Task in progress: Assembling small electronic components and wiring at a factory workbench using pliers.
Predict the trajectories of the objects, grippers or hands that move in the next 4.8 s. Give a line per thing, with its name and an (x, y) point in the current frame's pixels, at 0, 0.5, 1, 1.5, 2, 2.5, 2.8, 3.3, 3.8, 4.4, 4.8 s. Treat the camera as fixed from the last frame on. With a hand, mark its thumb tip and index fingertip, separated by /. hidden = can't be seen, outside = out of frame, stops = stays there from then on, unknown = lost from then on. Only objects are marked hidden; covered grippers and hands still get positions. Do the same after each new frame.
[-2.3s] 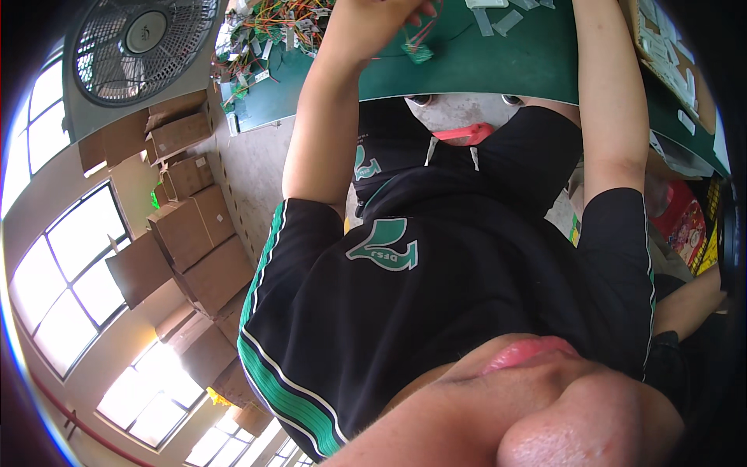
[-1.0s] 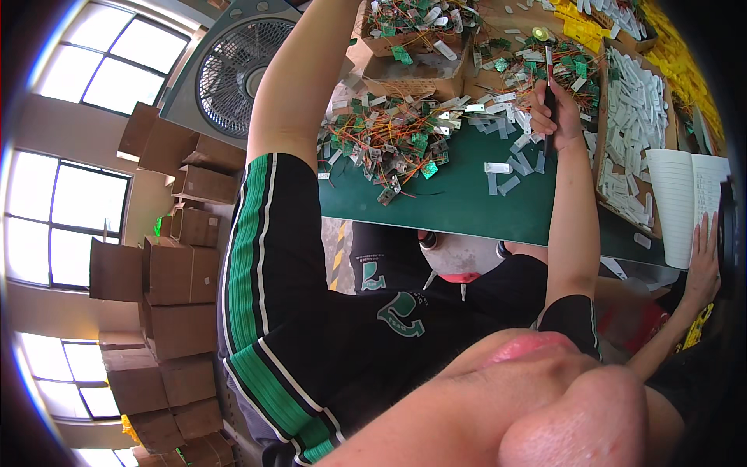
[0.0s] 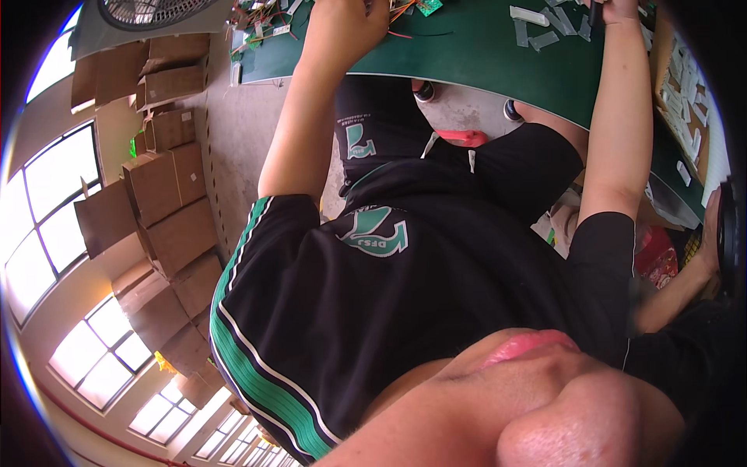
small hammer with red and black handle: (596, 12) (593, 9) (593, 6) (590, 1) (589, 3) outside outside outside (571, 3) hidden hidden
green circuit board with orange wires: hidden hidden hidden hidden hidden hidden hidden outside outside (433, 10) (433, 14)
left hand: outside (371, 42)/(356, 27) outside (331, 36)/(319, 30) (346, 55)/(349, 55) outside outside outside outside outside outside

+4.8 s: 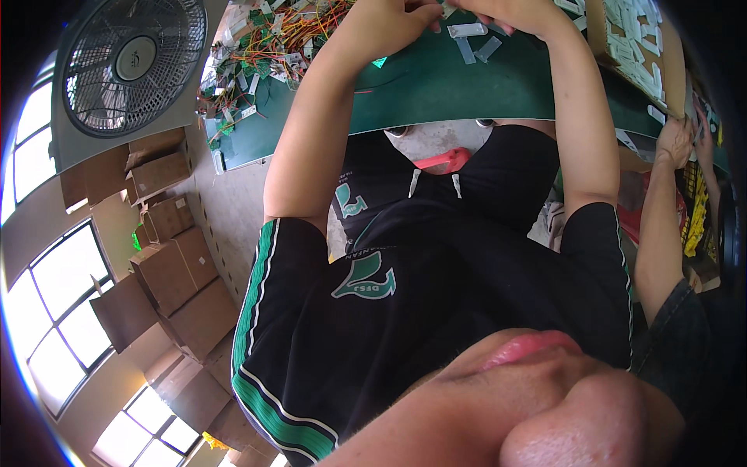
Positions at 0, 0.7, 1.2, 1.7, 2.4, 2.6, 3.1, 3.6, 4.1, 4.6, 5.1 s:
small hammer with red and black handle: hidden (526, 37) (521, 61) (527, 70) hidden hidden hidden hidden hidden hidden hidden
green circuit board with orange wires: (379, 61) (434, 86) (327, 72) hidden hidden hidden hidden hidden hidden hidden hidden
clear plastic strip: (466, 50) (466, 50) (466, 50) (466, 50) (466, 50) (466, 50) (466, 50) (466, 50) (466, 50) (466, 50) (494, 98)
left hand: (436, 14)/(431, 20) (462, 12)/(456, 24) (434, 28)/(442, 13) (444, 35)/(439, 15) (445, 43)/(439, 25) (445, 44)/(442, 25) (446, 40)/(447, 19) (450, 43)/(454, 21) (450, 44)/(454, 20) (453, 60)/(455, 35) (478, 129)/(488, 104)
right hand: outside (476, 4)/(485, 17) (476, 6)/(488, 21) (474, 19)/(491, 34) (471, 30)/(493, 44) (474, 36)/(499, 50) (472, 36)/(496, 47) (472, 37)/(497, 47) (472, 37)/(497, 46) (470, 33)/(495, 47) (472, 29)/(496, 44)

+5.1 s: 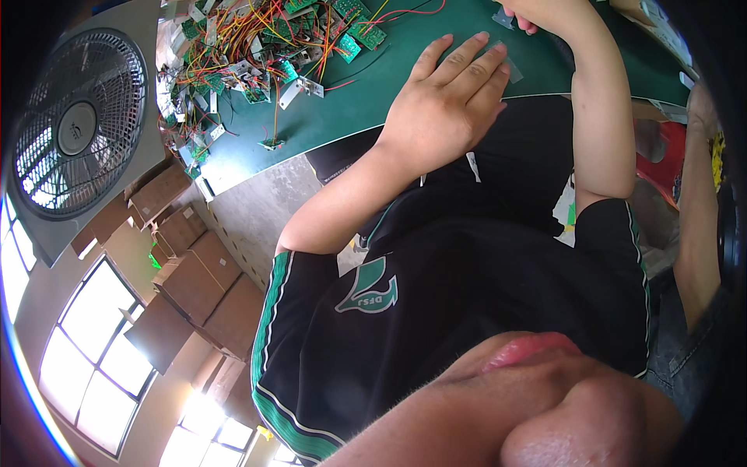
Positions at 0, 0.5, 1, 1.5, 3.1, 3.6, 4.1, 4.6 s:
small hammer with red and black handle: hidden (543, 7) (550, 25) (560, 44) (565, 45) (558, 46) (552, 36) (545, 25)
clear plastic strip: (511, 69) (505, 81) (503, 34) hidden hidden hidden hidden hidden
left hand: (493, 105)/(503, 75) (484, 90)/(491, 83) (488, 34)/(488, 16) (435, 33)/outside (450, 30)/outside stops
right hand: outside (497, 2)/(517, 21) (513, 23)/(528, 33) outside outside outside outside (535, 31)/(543, 13)

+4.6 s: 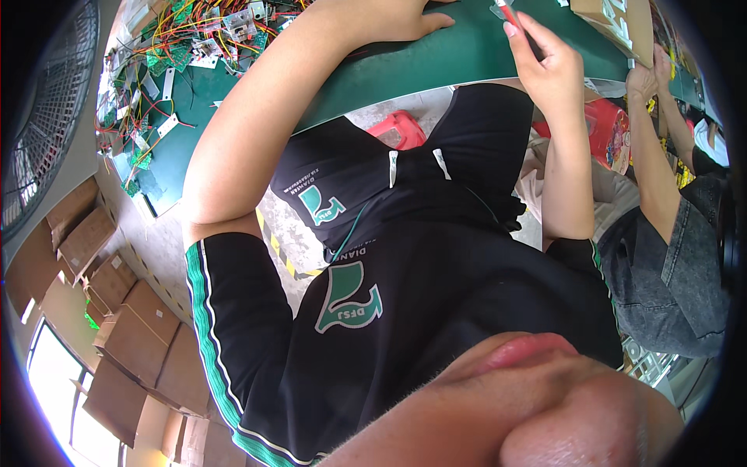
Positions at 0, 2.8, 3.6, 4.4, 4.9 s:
small hammer with red and black handle: (517, 25) (551, 17) (531, 8) (534, 11) (534, 14)
left hand: (447, 23)/outside outside outside (602, 22)/(589, 0) (572, 9)/outside
right hand: (510, 29)/(514, 15) (541, 17)/(534, 22) (521, 6)/(518, 13) (527, 12)/(523, 14) (526, 9)/(524, 13)

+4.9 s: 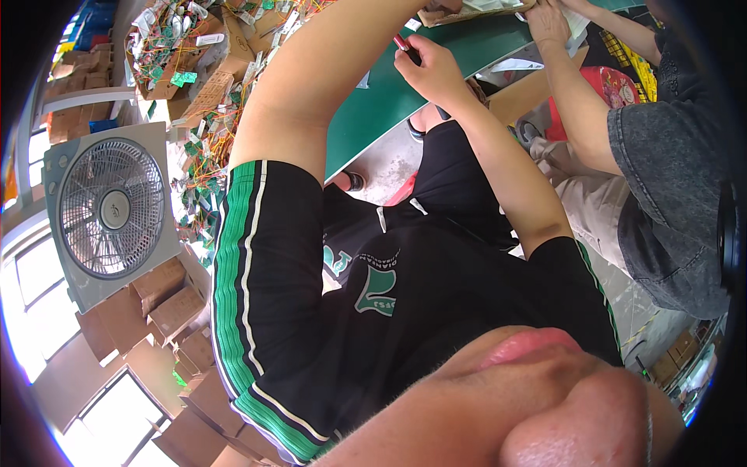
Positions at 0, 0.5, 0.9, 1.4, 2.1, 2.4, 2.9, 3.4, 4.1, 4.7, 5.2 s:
small hammer with red and black handle: (410, 50) (406, 45) (407, 44) (414, 40) (416, 37) stops
handful of white plastic housings: (449, 6) hidden hidden hidden hidden hidden (352, 27) stops
white oblong plastic housing: hidden hidden hidden hidden (323, 94) (315, 116) (331, 112) (327, 122) stops
left hand: (444, 15)/outside outside outside (384, 48)/(376, 38) (344, 93)/(324, 105) (309, 112)/(307, 99) (335, 119)/(321, 114) (203, 84)/(193, 80) (221, 67)/(222, 64) (219, 64)/(226, 65) (228, 53)/(234, 49)
right hand: (397, 54)/(406, 54) (400, 54)/(406, 54) (398, 54)/(402, 51) (405, 46)/(408, 50) (408, 46)/(410, 52) (416, 42)/(416, 46) (413, 46)/(415, 51) (417, 43)/(421, 49) (414, 44)/(417, 50) stops

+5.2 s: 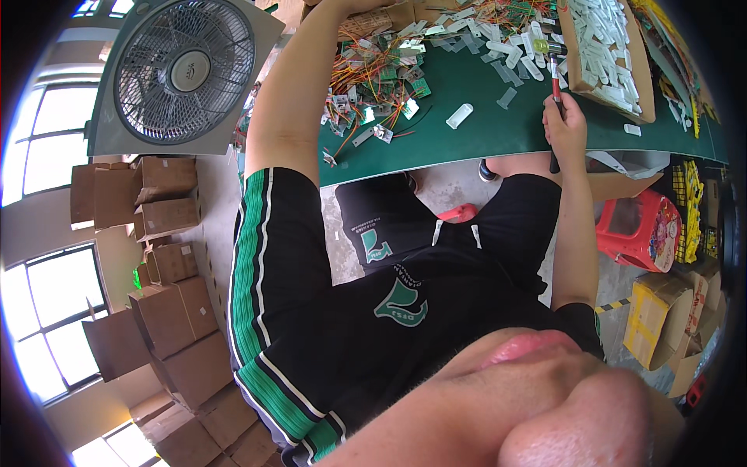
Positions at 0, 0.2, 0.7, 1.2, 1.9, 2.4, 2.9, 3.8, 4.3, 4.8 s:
left hand: (384, 4)/(386, 5) outside (409, 17)/(394, 8) (403, 14)/(397, 13) (387, 1)/(390, 5) outside outside outside outside outside

